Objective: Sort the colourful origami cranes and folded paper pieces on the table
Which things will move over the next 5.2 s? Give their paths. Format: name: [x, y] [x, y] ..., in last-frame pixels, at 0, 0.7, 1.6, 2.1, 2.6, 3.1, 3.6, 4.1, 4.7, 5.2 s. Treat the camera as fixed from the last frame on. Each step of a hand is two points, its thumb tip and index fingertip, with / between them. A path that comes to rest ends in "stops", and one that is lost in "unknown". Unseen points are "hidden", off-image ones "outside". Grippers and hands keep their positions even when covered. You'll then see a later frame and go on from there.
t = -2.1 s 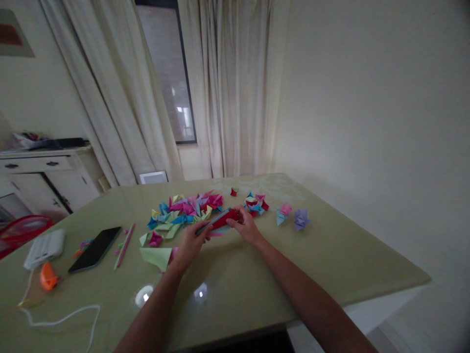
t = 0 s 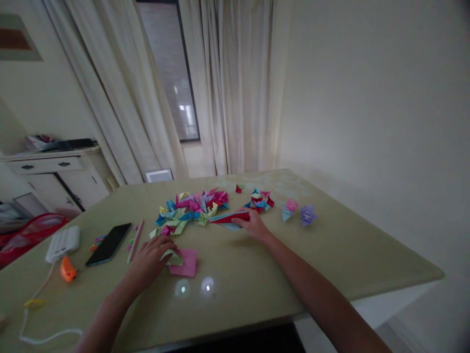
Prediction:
stack of folded paper planes: [231, 218] [236, 219] [230, 222] [226, 219] [228, 221] [227, 227] [229, 223] [230, 220] [234, 219] [233, 228]
light green paper plane: [173, 258] [232, 226] [230, 232] [228, 227] [229, 231] [226, 241] [225, 232] [227, 229] [230, 236] [233, 244]
wide pink paper plane: [185, 263] [185, 263] [185, 263] [185, 263] [185, 263] [185, 263] [187, 258] [209, 244] [233, 225] [232, 230]
left hand: [167, 254]/[175, 252] [225, 227]/[227, 226] [221, 228]/[215, 222] [217, 223]/[213, 221] [215, 224]/[211, 227] [209, 231]/[209, 238] [171, 253]/[174, 252] [192, 241]/[192, 244] [219, 229]/[216, 230] [221, 237]/[221, 235]
right hand: [231, 219]/[234, 218] [232, 223]/[231, 221] [230, 225]/[226, 225] [229, 222]/[231, 224] [229, 227]/[228, 226] [225, 236]/[222, 233] [227, 228]/[227, 229] [229, 223]/[229, 226] [232, 227]/[232, 229] [235, 230]/[235, 234]

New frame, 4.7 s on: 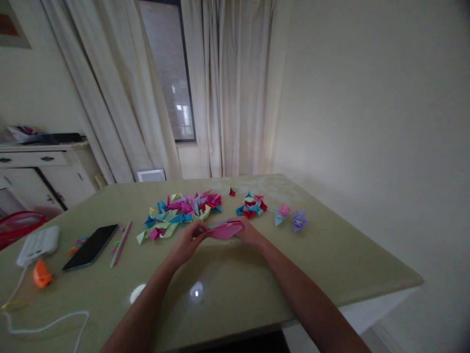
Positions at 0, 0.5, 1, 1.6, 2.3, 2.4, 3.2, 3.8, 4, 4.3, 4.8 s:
stack of folded paper planes: [226, 224] [225, 233] [218, 237] [218, 232] [226, 237] [226, 238] [230, 251] [234, 251] stops
light green paper plane: [222, 241] [225, 249] [222, 253] [222, 248] [221, 254] [221, 255] [231, 272] [230, 257] [230, 257] [230, 257] hidden
wide pink paper plane: [225, 230] [225, 235] [220, 244] [220, 239] [233, 248] [232, 248] [234, 263] [232, 270] [232, 270] [232, 270] hidden
left hand: [211, 233]/[207, 234] [212, 241]/[212, 240] [212, 249]/[212, 250] [215, 242]/[214, 244] [223, 242]/[219, 236] [222, 240]/[216, 240] [223, 254]/[220, 258] [222, 246]/[222, 247] [213, 222]/[213, 223] [204, 202]/[206, 198] [221, 208]/[222, 203]
right hand: [224, 231]/[224, 233] [227, 235]/[226, 238] [229, 238]/[220, 240] [225, 234]/[220, 230] [230, 245]/[225, 235] [230, 243]/[227, 236] [228, 257]/[228, 254] [227, 235]/[230, 229] [232, 206]/[232, 201] [231, 197]/[228, 189] [230, 195]/[229, 195]

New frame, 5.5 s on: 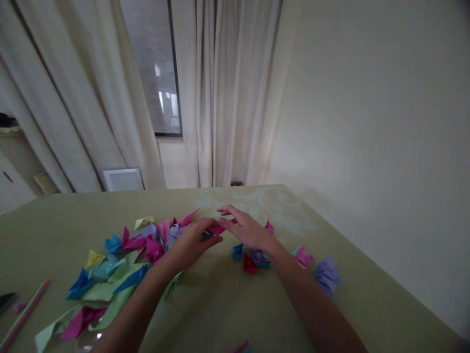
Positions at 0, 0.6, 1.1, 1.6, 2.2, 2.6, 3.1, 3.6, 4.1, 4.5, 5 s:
small magenta origami piece: [217, 229] [206, 221] [242, 235] [236, 235] [229, 236] stops
light green origami butterfly: hidden hidden [180, 260] [224, 241] [324, 237] [323, 239] [325, 259] stops
pale yellow origami boat: hidden hidden [187, 255] [187, 255] [201, 259] [214, 249] [228, 248] [245, 239] [278, 228] [261, 248] [261, 248]
red origami butterfly: hidden hidden [193, 244] [193, 244] [193, 244] [193, 244] [193, 244] [193, 244] [196, 243] [211, 240] [244, 241]
left hand: [221, 238]/[223, 229] [216, 227]/[209, 209] [174, 262]/[182, 258] [221, 234]/[220, 233] [194, 255]/[199, 259] [208, 248]/[211, 255] [220, 247]/[224, 252] [203, 228]/[206, 227] [192, 246]/[196, 246] [210, 228]/[209, 231] [214, 227]/[217, 220]
right hand: [219, 218]/[215, 213] [209, 215]/[207, 219] [235, 224]/[237, 213] [222, 239]/[222, 240] [318, 232]/[321, 234] [320, 235]/[318, 235] [295, 226]/[293, 226] [251, 231]/[252, 235] [280, 221]/[279, 226] [256, 226]/[255, 228] [250, 235]/[252, 240]

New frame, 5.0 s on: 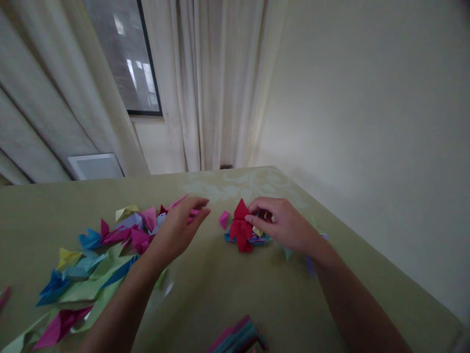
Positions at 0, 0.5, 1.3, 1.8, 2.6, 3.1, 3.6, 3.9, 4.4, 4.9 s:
red origami butterfly: [241, 225] [328, 259] [309, 278] stops
magenta paper pinwheel: [192, 212] [195, 217] [219, 232] [213, 289] stops
lavender origami butterfly: [167, 224] [167, 224] [167, 224] [184, 231] [228, 229] [320, 210] [315, 242] stops
small green origami piece: [161, 279] [161, 279] [161, 279] [161, 279] [161, 279] [173, 295] [190, 316] [187, 330] [247, 251] hidden
blue origami butterfly: [122, 271] [122, 271] [122, 271] [122, 271] [122, 271] [122, 271] [122, 271] [122, 271] [143, 278] [194, 318]
left hand: [208, 212]/[209, 205] [193, 211]/[195, 216] [184, 194]/[191, 194] [181, 224]/[186, 225] [191, 218]/[197, 211] [161, 307]/[169, 295] [181, 317]/[182, 325] [183, 347]/[188, 342] [126, 292]/[140, 275] [181, 311]/[191, 295]
right hand: [248, 218]/[249, 222] [331, 242]/[334, 255] [216, 231]/[222, 233] [227, 235]/[229, 230] [237, 229]/[237, 233] [332, 215]/[330, 217] [243, 294]/[235, 264] [193, 310]/[198, 299] [241, 251]/[239, 249] [200, 326]/[202, 303]

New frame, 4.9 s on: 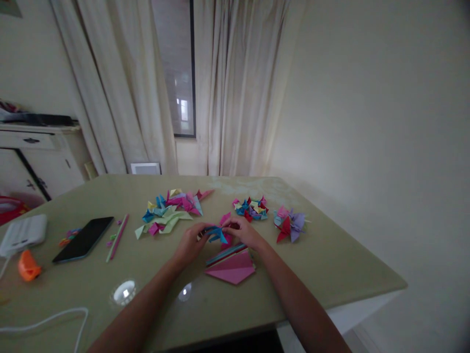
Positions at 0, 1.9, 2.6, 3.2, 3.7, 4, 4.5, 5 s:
light green paper pinwheel: [171, 217] [233, 209] [228, 217] [228, 221] [231, 225] stops
magenta origami crane: hidden [196, 201] [200, 206] [208, 208] [228, 221] [273, 207] [321, 241] [322, 244]
magenta origami boat: [156, 228] [156, 228] [156, 228] [156, 228] [156, 228] [160, 229] [167, 230] [220, 219]
pale green origami boat: [141, 231] [141, 231] [141, 231] [141, 231] [141, 231] [141, 231] [178, 231] [224, 230]
left hand: [210, 231]/[215, 228] [204, 216]/[205, 210] [201, 208]/[195, 201] [208, 211]/[209, 203] [225, 222]/[226, 211] [160, 199]/[157, 194] [169, 230]/[168, 226] [222, 220]/[223, 216]
right hand: [221, 230]/[221, 230] [239, 208]/[240, 208] [232, 222]/[235, 216] [236, 219]/[241, 226] [234, 216]/[232, 218] [277, 209]/[276, 210] [328, 241]/[327, 246] [256, 229]/[257, 212]

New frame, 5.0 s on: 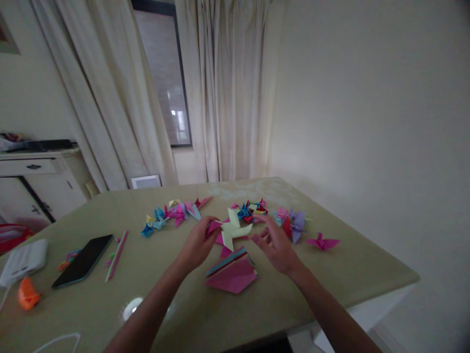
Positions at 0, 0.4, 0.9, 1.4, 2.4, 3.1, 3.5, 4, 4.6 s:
blue origami butterfly: hidden hidden [247, 214] [264, 198] [282, 215] stops
magenta origami boat: [214, 227] [239, 216] [247, 200] hidden hidden hidden hidden hidden hidden
pale green origami boat: [220, 238] [234, 213] hidden hidden hidden hidden hidden hidden hidden
small red origami boat: [198, 203] [198, 203] [198, 203] [198, 203] [198, 203] [189, 216] [196, 213] [240, 191] hidden
narrow pink paper plane: [205, 201] [205, 201] [205, 201] [205, 201] [205, 201] [199, 214] [194, 223] [201, 216] [215, 200]
narrow light blue paper plane: [195, 212] [195, 212] [195, 212] [195, 212] [195, 212] [185, 235] [185, 240] stops
left hand: [219, 228]/[219, 223] [238, 222]/[233, 204] [234, 249]/[235, 235] [226, 246]/[231, 239] [164, 204]/[157, 204] [179, 222]/[179, 221] [190, 213]/[193, 214] [201, 225]/[201, 226] [205, 201]/[205, 207]
right hand: [253, 234]/[253, 217] [239, 204]/[236, 206] [242, 200]/[246, 198] [265, 192]/[264, 194] [204, 208]/[205, 198] [187, 222]/[182, 221] [198, 212]/[192, 209] [242, 190]/[236, 187] [215, 190]/[214, 181]

